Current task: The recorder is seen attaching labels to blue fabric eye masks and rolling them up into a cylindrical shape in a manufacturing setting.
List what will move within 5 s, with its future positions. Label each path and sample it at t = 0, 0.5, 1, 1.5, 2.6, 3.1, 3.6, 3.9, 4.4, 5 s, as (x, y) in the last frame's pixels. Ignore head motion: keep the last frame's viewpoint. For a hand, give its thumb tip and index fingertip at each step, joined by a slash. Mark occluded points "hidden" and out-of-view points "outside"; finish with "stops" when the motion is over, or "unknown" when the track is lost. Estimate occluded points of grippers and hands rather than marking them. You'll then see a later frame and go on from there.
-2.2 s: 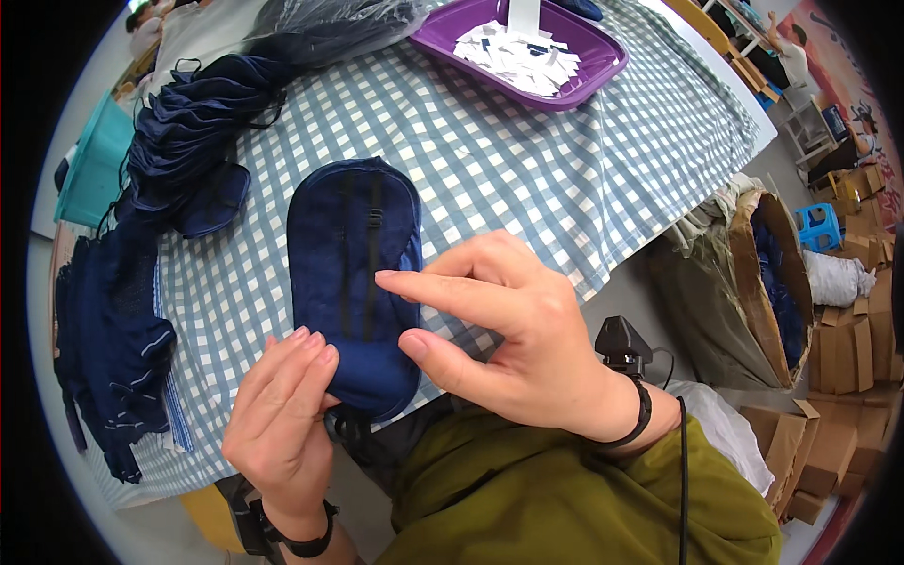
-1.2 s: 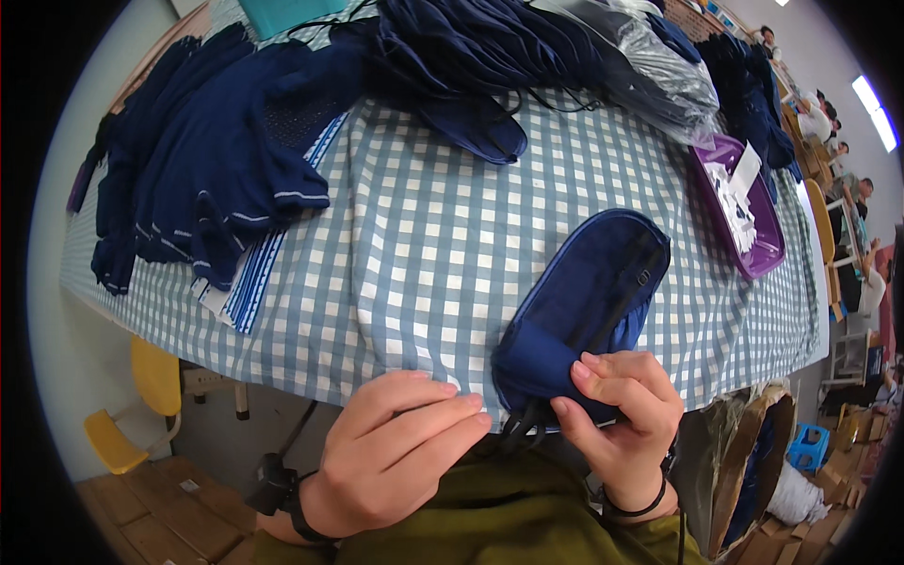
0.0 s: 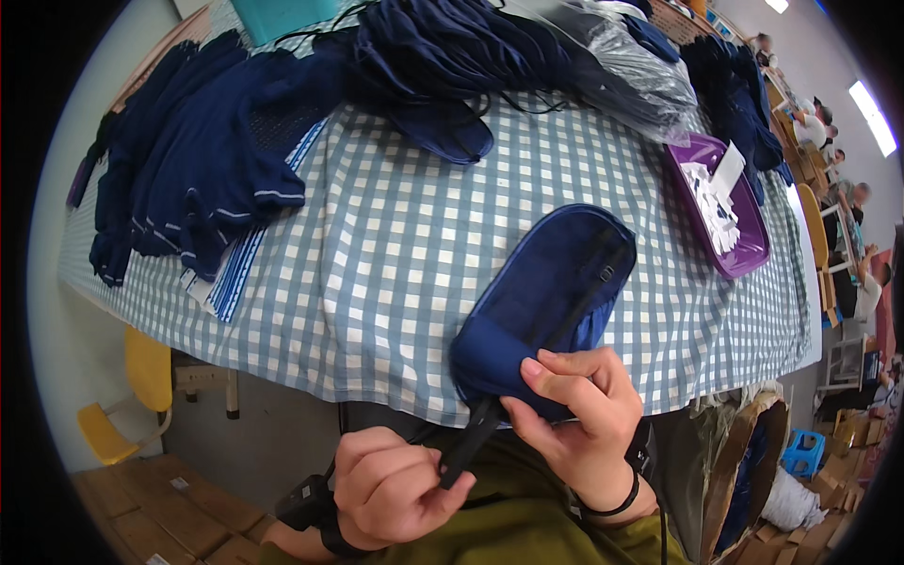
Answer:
left hand: (485, 469)/(446, 464) (498, 436)/(503, 412) (503, 471)/(495, 452) (430, 462)/(415, 452) (535, 346)/(486, 360) (494, 390)/(515, 346) (465, 402)/(510, 349) (467, 409)/(511, 356) (484, 408)/(512, 350) (486, 401)/(510, 358)
right hand: (506, 398)/(524, 367) (513, 406)/(538, 375) (515, 400)/(533, 367) (501, 403)/(523, 370) (491, 425)/(515, 379) (488, 416)/(520, 375) (498, 427)/(520, 368) (497, 418)/(517, 339) (511, 396)/(527, 358) (508, 457)/(553, 394)

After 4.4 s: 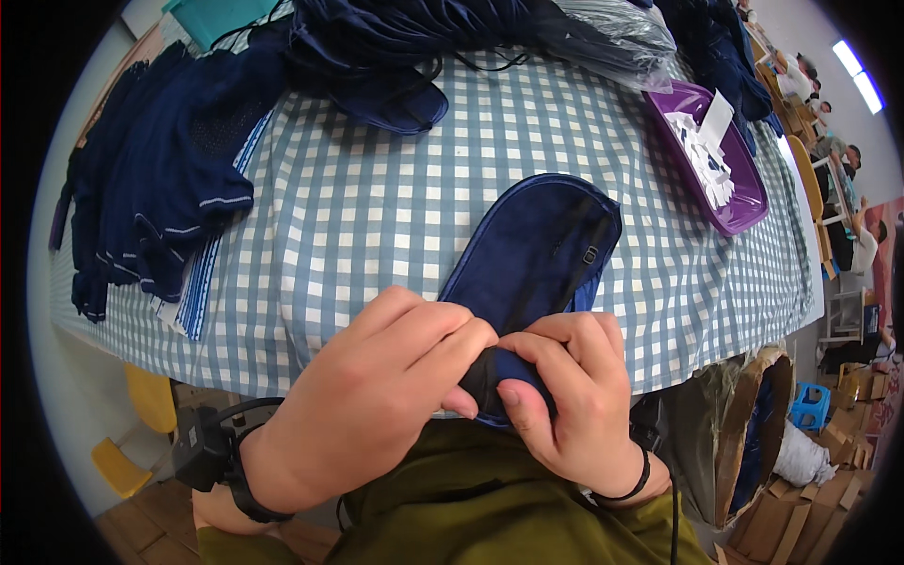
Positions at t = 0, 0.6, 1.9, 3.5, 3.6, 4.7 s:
navy blue eye mask with white logo: (530, 290) (514, 289) (525, 255) (509, 351) (510, 348) (540, 314)
left hand: (464, 402)/(487, 337) (466, 394)/(486, 346) (500, 317)/(513, 287) (465, 411)/(493, 349) (469, 401)/(491, 343) (482, 338)/(506, 290)
right hand: (494, 385)/(507, 343) (496, 452)/(537, 382) (524, 327)/(542, 313) (505, 411)/(528, 385) (510, 403)/(529, 380) (520, 386)/(515, 331)

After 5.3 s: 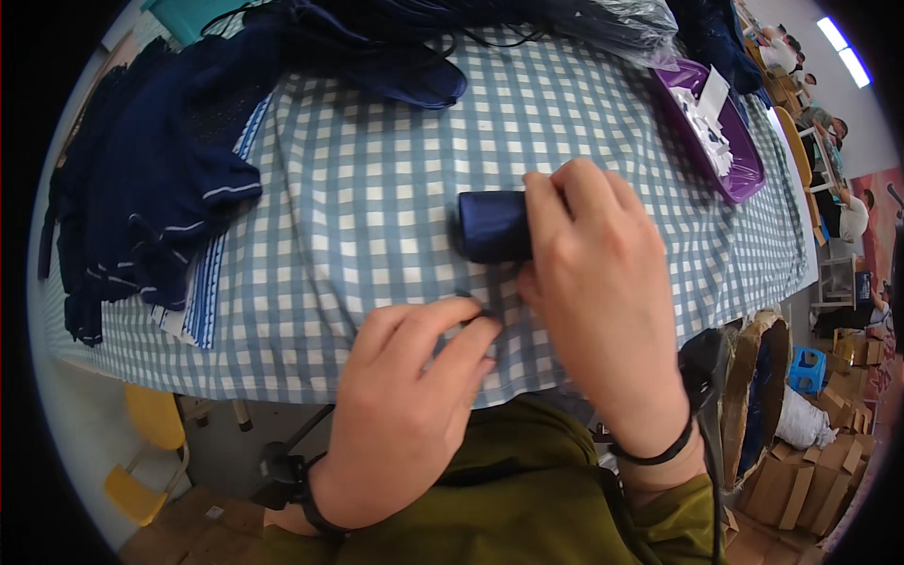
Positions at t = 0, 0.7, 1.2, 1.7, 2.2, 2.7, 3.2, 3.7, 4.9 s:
navy blue eye mask with white logo: (511, 226) (661, 270) (592, 391) (457, 463) (468, 498) (473, 504) (493, 460) (471, 325) (483, 360)
left hand: (472, 366)/(488, 330) (457, 380)/(483, 355) (537, 532)/(441, 360) (377, 501)/(398, 397) (471, 537)/(420, 480) (489, 524)/(441, 486) (256, 508)/(244, 468) (200, 322)/(188, 301) (156, 336)/(159, 329)
right hand: (554, 266)/(539, 191) (661, 309)/(637, 222) (643, 431)/(574, 302) (441, 500)/(446, 419) (470, 531)/(452, 470) (473, 535)/(440, 473) (482, 509)/(457, 417) (449, 368)/(464, 283) (464, 392)/(454, 314)

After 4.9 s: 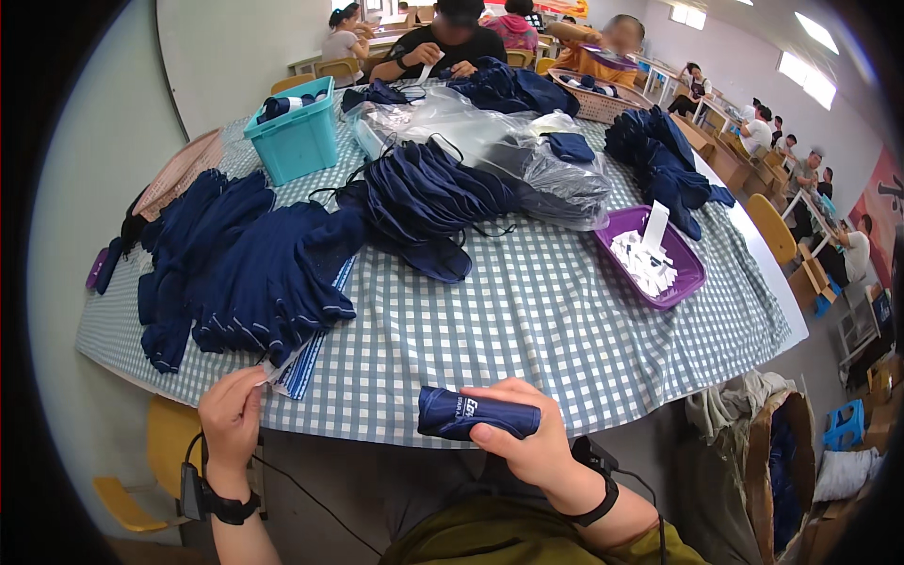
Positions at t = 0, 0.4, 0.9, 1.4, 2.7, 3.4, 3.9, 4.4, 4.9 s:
navy blue eye mask with white logo: (477, 415) (498, 426) (504, 431) (506, 423) (583, 458) (564, 485) (539, 490) stops
white paper label strip: (287, 363) (298, 371) (286, 387) (275, 393) (418, 525) (500, 476) (514, 521) (518, 521) (521, 527)
left hand: (256, 380)/(260, 377) (276, 407)/(270, 404) (272, 415)/(263, 420) (254, 416)/(255, 408) (315, 468)/(364, 471) (493, 471)/(492, 461) (501, 495)/(495, 482) (501, 496)/(498, 484) (476, 512)/(486, 509)
right hand: (465, 431)/(462, 391) (484, 440)/(479, 402) (492, 446)/(487, 406) (507, 439)/(497, 405) (591, 477)/(558, 432) (571, 508)/(548, 457) (529, 514)/(523, 461) stops

